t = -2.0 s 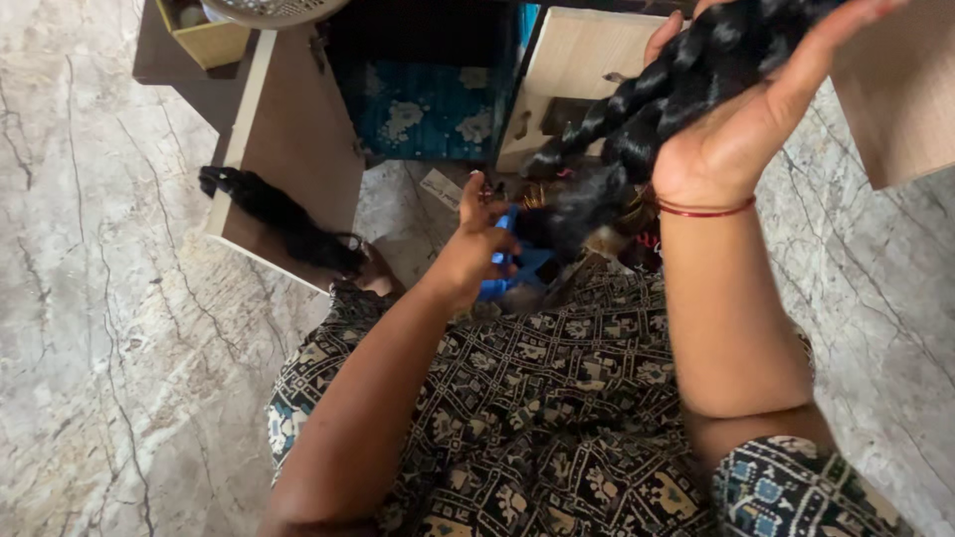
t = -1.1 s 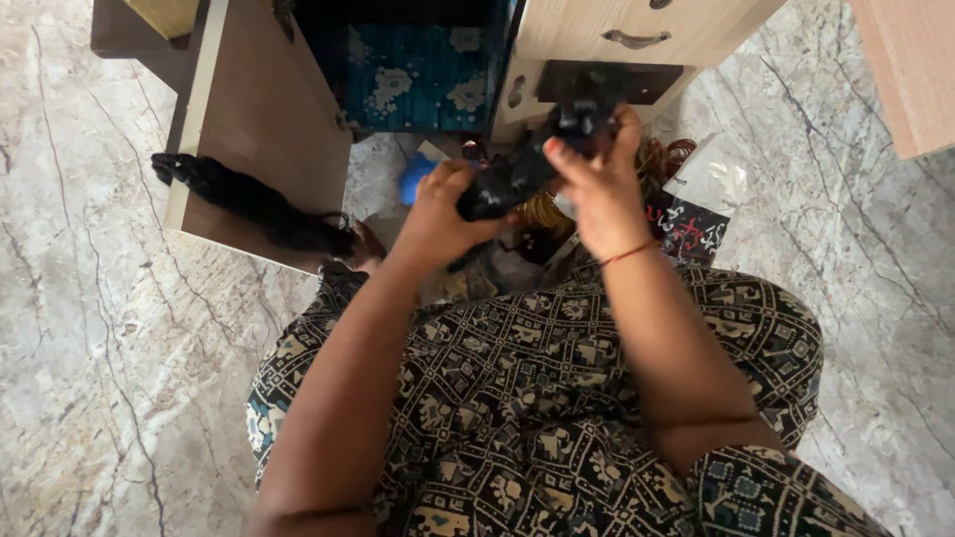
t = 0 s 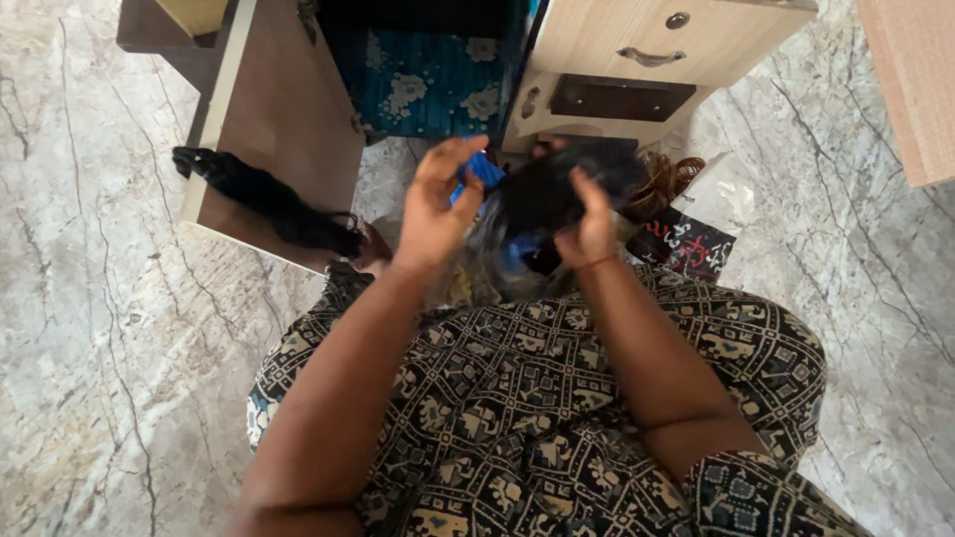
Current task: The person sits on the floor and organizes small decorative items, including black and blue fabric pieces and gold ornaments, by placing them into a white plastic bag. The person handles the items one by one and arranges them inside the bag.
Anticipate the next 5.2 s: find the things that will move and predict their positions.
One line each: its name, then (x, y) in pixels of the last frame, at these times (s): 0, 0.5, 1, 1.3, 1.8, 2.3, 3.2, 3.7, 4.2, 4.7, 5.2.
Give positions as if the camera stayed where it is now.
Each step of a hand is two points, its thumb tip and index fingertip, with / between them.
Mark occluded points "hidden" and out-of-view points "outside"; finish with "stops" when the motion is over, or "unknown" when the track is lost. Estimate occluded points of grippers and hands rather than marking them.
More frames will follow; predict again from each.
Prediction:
braided black hair extension: (560, 186) (523, 269) (518, 258) (507, 226) hidden hidden hidden hidden hidden hidden hidden
blue fabric pouch: (480, 179) (452, 213) (527, 189) (497, 239) (467, 301) (408, 283) (416, 270) (492, 245) stops
loose black hair extension: (269, 201) (269, 201) (269, 201) (269, 201) (269, 201) (277, 220) (652, 194) (579, 220) (550, 268) (565, 249) (515, 212)
left hand: (482, 185)/(482, 144) (494, 200)/(484, 132) (497, 240)/(499, 202) (483, 197)/(475, 180) (480, 268)/(484, 271) (519, 268)/(514, 258) (396, 235)/(376, 220) (569, 234)/(555, 150) (520, 210)/(536, 179) (479, 259)/(480, 237) (502, 222)/(511, 200)
right hand: (580, 176)/(563, 151) (522, 250)/(487, 233) (557, 177)/(531, 164) (526, 219)/(524, 218) (474, 206)/(458, 197) (249, 194)/(241, 180) (660, 139)/(672, 126) (597, 201)/(612, 182) (597, 194)/(600, 188) (659, 162)/(642, 164) (512, 248)/(509, 228)

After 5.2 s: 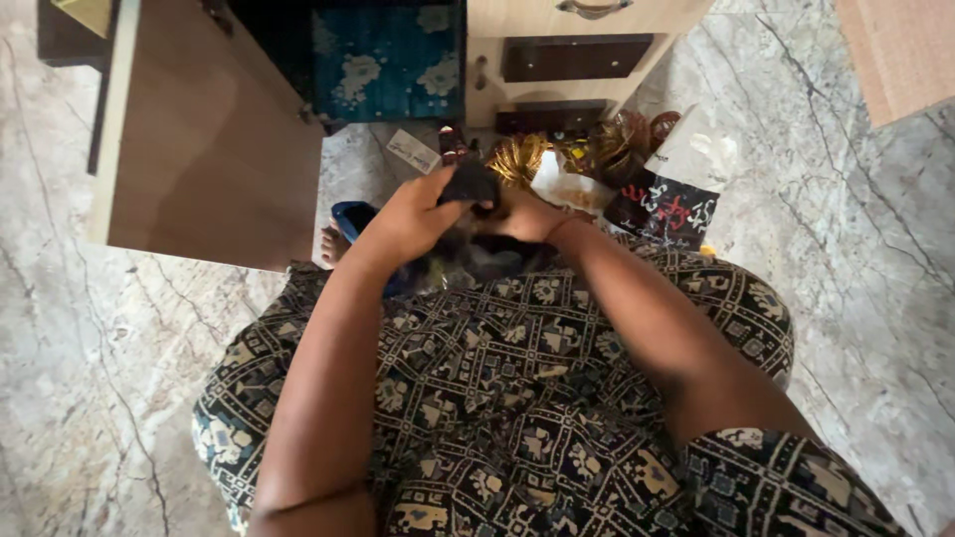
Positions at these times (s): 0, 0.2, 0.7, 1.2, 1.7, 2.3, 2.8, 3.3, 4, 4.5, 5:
loose black hair extension: (475, 191) (439, 162) (506, 160) (537, 196) (521, 219) (573, 135) (512, 126) (564, 134) (605, 167) (517, 207) (515, 200)
left hand: (454, 204)/(463, 180) (395, 188)/(399, 161) (403, 217)/(401, 197) (407, 191)/(396, 156) (542, 246)/(553, 198) (503, 196)/(498, 213) (411, 145)/(425, 187) (474, 216)/(471, 213) (481, 225)/(455, 151) (527, 181)/(518, 141) (513, 174)/(500, 145)
right hand: (476, 229)/(474, 208) (488, 204)/(497, 203) (597, 117)/(580, 114) (581, 138)/(574, 139) (517, 194)/(510, 181) (718, 39)/(702, 35) (671, 113)/(653, 81) (730, 54)/(706, 30) (612, 131)/(598, 127) (544, 176)/(531, 150) (530, 175)/(527, 153)

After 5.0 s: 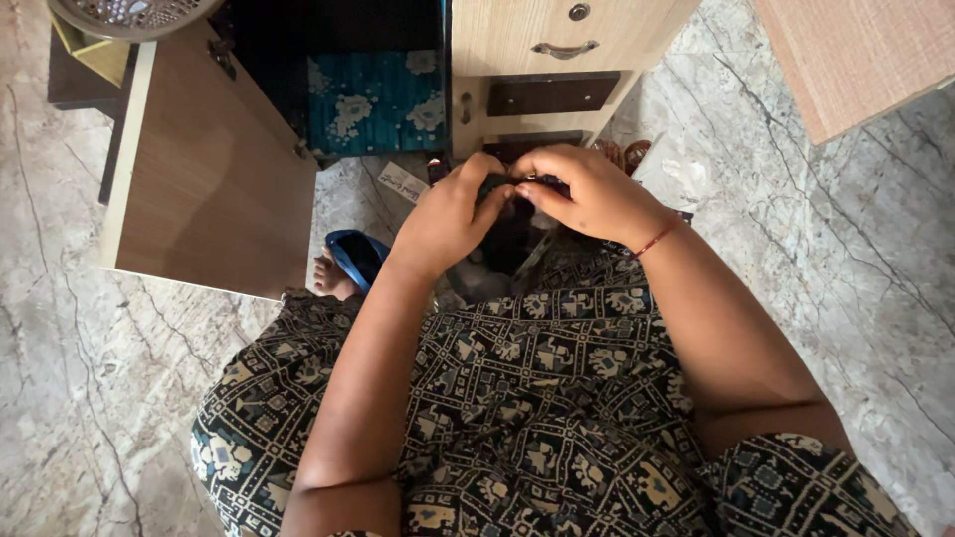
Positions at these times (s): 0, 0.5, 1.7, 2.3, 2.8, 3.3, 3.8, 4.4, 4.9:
loose black hair extension: (510, 216) (505, 221) (450, 222) (464, 181) (484, 216) (489, 188) (513, 198) (499, 225) (504, 224)
left hand: (507, 192)/(494, 167) (504, 190)/(493, 175) (419, 133)/(438, 143) (473, 160)/(469, 156) (488, 159)/(476, 151) (489, 164)/(457, 157) (515, 211)/(505, 210) (510, 204)/(496, 178) (504, 209)/(473, 176)
right hand: (523, 192)/(519, 173) (514, 190)/(514, 172) (467, 290)/(465, 276) (509, 226)/(486, 154) (489, 192)/(482, 185) (506, 176)/(490, 169) (520, 163)/(495, 165) (512, 176)/(491, 180) (498, 186)/(501, 178)

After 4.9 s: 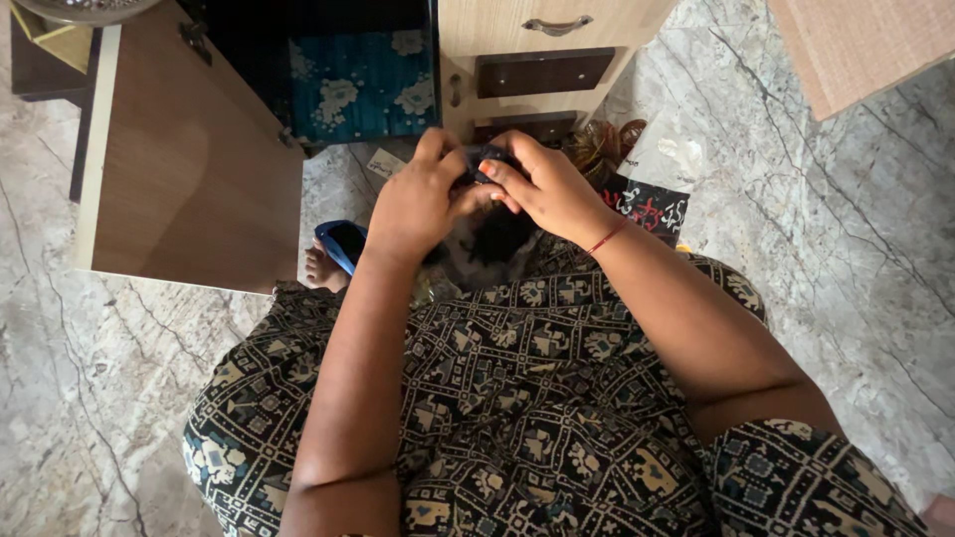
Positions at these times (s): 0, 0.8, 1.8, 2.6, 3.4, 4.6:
loose black hair extension: (495, 209) (478, 188) (467, 192) (489, 204) (490, 201) (497, 208)
left hand: (495, 194)/(462, 160) (461, 171)/(454, 175) (457, 155)/(465, 173) (486, 158)/(494, 180) (472, 169)/(456, 174) (506, 174)/(487, 147)
right hand: (488, 170)/(491, 161) (508, 174)/(517, 167) (477, 232)/(492, 241) (497, 186)/(471, 141) (495, 156)/(474, 141) (511, 154)/(488, 152)

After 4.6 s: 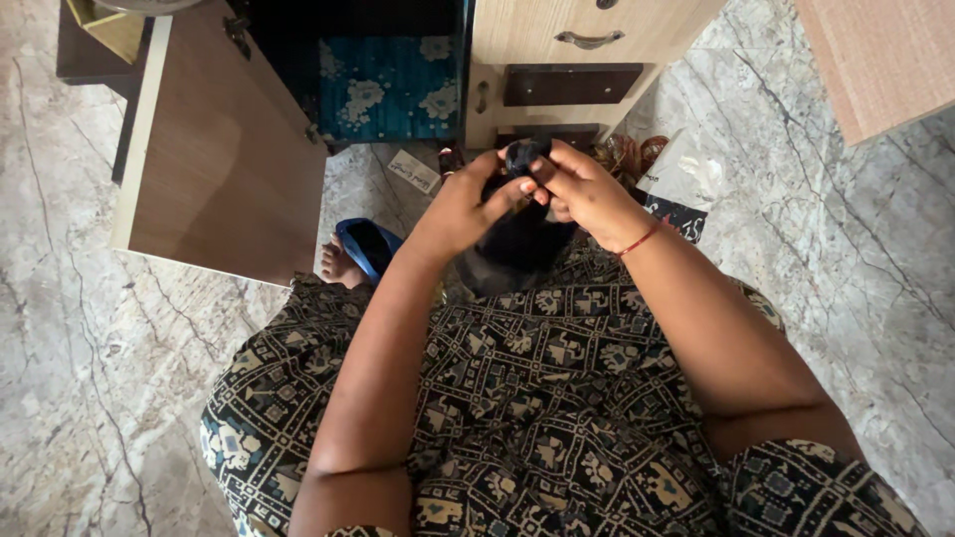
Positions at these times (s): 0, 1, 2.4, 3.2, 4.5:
loose black hair extension: (519, 216) (485, 197) (528, 203) (513, 191) (501, 202)
left hand: (531, 183)/(512, 155) (484, 153)/(475, 167) (525, 192)/(520, 190) (501, 159)/(500, 173) (489, 168)/(465, 199)
right hand: (536, 163)/(513, 161) (477, 261)/(485, 276) (546, 142)/(542, 145) (512, 206)/(518, 185) (495, 171)/(485, 165)

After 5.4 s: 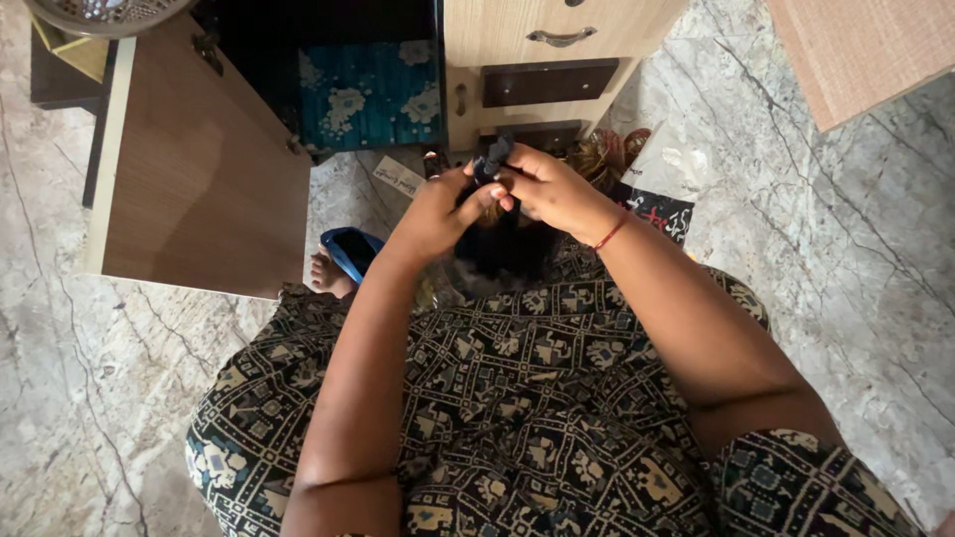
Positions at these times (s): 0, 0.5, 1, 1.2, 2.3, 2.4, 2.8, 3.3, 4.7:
loose black hair extension: (500, 216) (491, 202) (467, 205) (465, 217) (475, 202) (476, 203) (502, 202) (523, 190) (485, 203)
left hand: (499, 191)/(489, 188) (475, 179)/(472, 201) (468, 164)/(467, 176) (461, 153)/(469, 172) (475, 178)/(452, 191) (472, 177)/(450, 194) (475, 184)/(475, 198) (445, 241)/(435, 229) (481, 186)/(481, 205)
right hand: (493, 177)/(472, 171) (507, 188)/(515, 156) (468, 269)/(484, 268) (506, 263)/(496, 253) (485, 192)/(488, 207) (484, 190)/(481, 199) (492, 169)/(481, 163) (550, 119)/(535, 128) (513, 195)/(523, 185)

